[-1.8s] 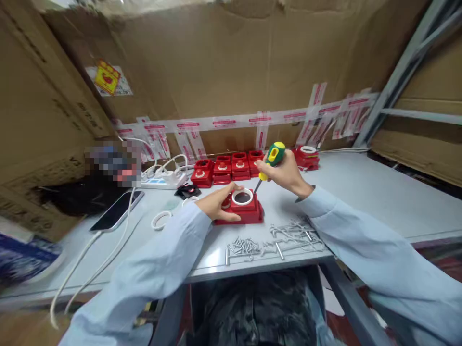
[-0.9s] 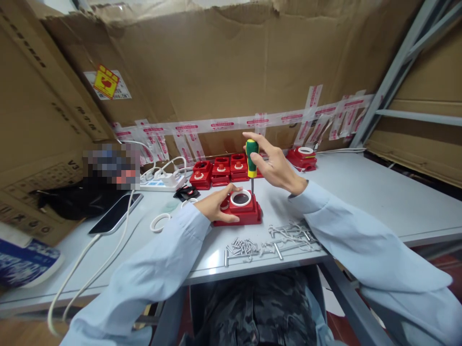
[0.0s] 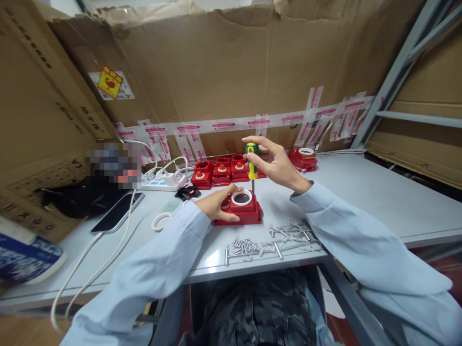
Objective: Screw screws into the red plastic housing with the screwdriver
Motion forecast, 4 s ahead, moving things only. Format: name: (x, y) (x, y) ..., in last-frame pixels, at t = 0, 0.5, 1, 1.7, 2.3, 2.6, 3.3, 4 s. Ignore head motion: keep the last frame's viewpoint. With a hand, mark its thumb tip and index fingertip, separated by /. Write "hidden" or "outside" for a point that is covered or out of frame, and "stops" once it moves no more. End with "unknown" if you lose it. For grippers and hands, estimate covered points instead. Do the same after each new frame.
right hand: (249, 156)/(242, 142) (242, 160)/(242, 147) (246, 157)/(245, 143) (245, 160)/(247, 147) (250, 166)/(243, 147) (244, 164)/(246, 148) (249, 166)/(242, 145) (251, 171)/(243, 152)

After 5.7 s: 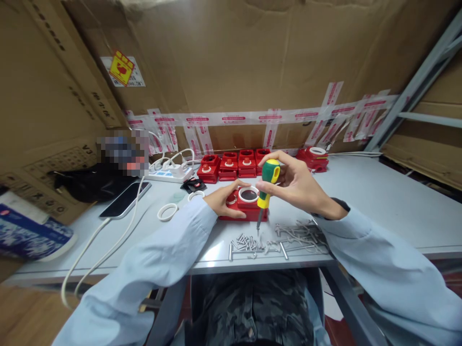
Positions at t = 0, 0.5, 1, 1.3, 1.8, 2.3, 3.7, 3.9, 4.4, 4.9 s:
green and yellow screwdriver: (267, 184) (283, 163) (284, 163) (282, 164) (279, 167) (273, 168) stops
small silver screw: (258, 234) (263, 207) (262, 206) (261, 207) (262, 208) (263, 210) hidden hidden hidden hidden
right hand: (257, 190)/(261, 168) (271, 168)/(281, 148) (271, 169)/(282, 147) (270, 170)/(280, 149) (267, 172)/(276, 153) (267, 172)/(259, 145) (261, 174)/(264, 143) (262, 179)/(257, 151) (258, 174)/(263, 144) (258, 174)/(261, 145)

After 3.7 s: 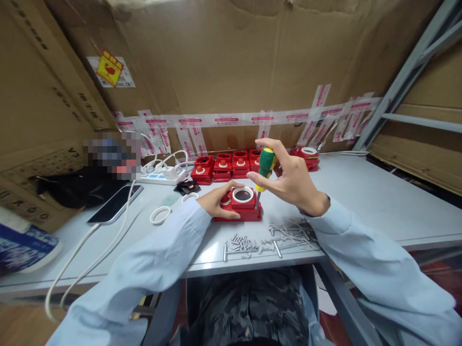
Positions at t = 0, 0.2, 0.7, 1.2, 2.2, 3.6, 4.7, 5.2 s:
green and yellow screwdriver: (265, 168) (263, 170) (265, 170) (262, 171) (261, 169) (262, 173) (251, 193) (263, 179)
left hand: (239, 217)/(245, 188) (239, 218)/(244, 187) (240, 217)/(244, 188) (239, 217)/(244, 188) (240, 218)/(244, 187) (239, 217)/(245, 188) (241, 218)/(236, 195) (230, 219)/(236, 192)
right hand: (254, 175)/(256, 144) (255, 179)/(250, 152) (251, 175)/(255, 145) (250, 174)/(253, 146) (255, 176)/(253, 155) (253, 184)/(257, 160) (241, 199)/(244, 182) (250, 188)/(257, 164)

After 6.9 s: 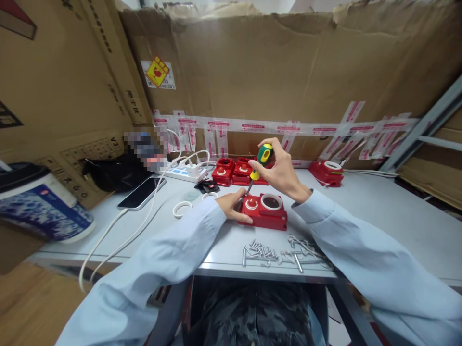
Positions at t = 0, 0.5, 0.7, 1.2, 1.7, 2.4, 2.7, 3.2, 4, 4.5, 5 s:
green and yellow screwdriver: (261, 161) (256, 162) (252, 165) (246, 166) stops
left hand: (252, 223)/(250, 200) (252, 223)/(251, 200) (251, 222)/(250, 199) (247, 221)/(249, 198) (248, 221)/(248, 198) (248, 221)/(249, 198) (248, 221)/(249, 198) (249, 186)/(245, 171) (252, 176)/(249, 171) (255, 178)/(246, 169) (254, 176)/(244, 172)
right hand: (251, 162)/(259, 148) (246, 166)/(251, 150) (240, 167)/(243, 150) (239, 170)/(244, 158) (249, 161)/(240, 150) (243, 160)/(241, 149) (240, 162)/(244, 152) (238, 157)/(247, 158) (241, 162)/(246, 152) (239, 159)/(248, 155) (241, 160)/(248, 158)

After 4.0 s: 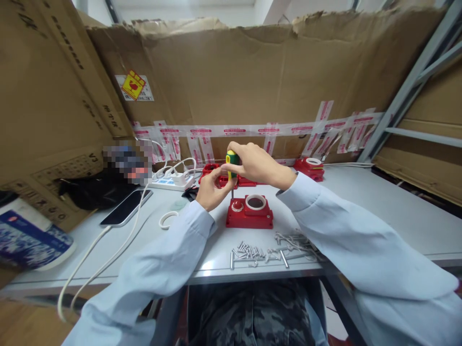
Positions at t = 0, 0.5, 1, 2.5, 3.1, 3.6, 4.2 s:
green and yellow screwdriver: (232, 167) (232, 168) (232, 170) (231, 172) (234, 169) (262, 198) (260, 203)
left hand: (237, 179)/(233, 174) (239, 180)/(231, 172) (238, 179)/(228, 175) (234, 227)/(239, 188) (242, 229)/(241, 192) (241, 227)/(242, 204) (241, 228)/(242, 204)
right hand: (223, 166)/(228, 156) (221, 163)/(231, 159) (223, 164)/(231, 162) (229, 171)/(220, 166) (223, 160)/(236, 161) (254, 187)/(262, 188) (251, 193)/(260, 195)

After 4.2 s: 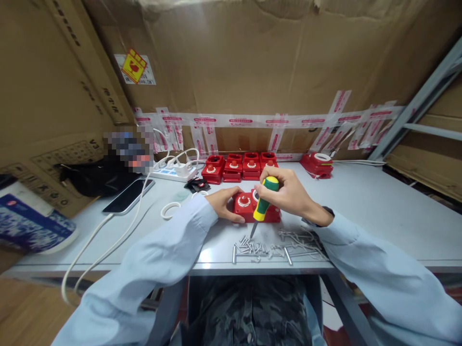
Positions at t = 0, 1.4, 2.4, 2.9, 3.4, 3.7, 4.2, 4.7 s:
green and yellow screwdriver: (266, 198) (255, 169) (235, 167) (236, 167) (235, 169) (237, 170) stops
small silver screw: (250, 241) (238, 210) (238, 210) (239, 210) hidden hidden hidden hidden
left hand: (244, 222)/(245, 199) (245, 222)/(244, 200) (249, 188)/(241, 173) (246, 187)/(237, 179) (244, 188)/(239, 185) (247, 190)/(240, 179) (245, 188)/(239, 185) (244, 189)/(237, 186)
right hand: (257, 188)/(266, 190) (246, 157)/(256, 161) (221, 153)/(240, 158) (222, 160)/(236, 156) (225, 167)/(229, 159) (225, 161)/(239, 158) (227, 168)/(229, 156) (233, 173)/(233, 162)

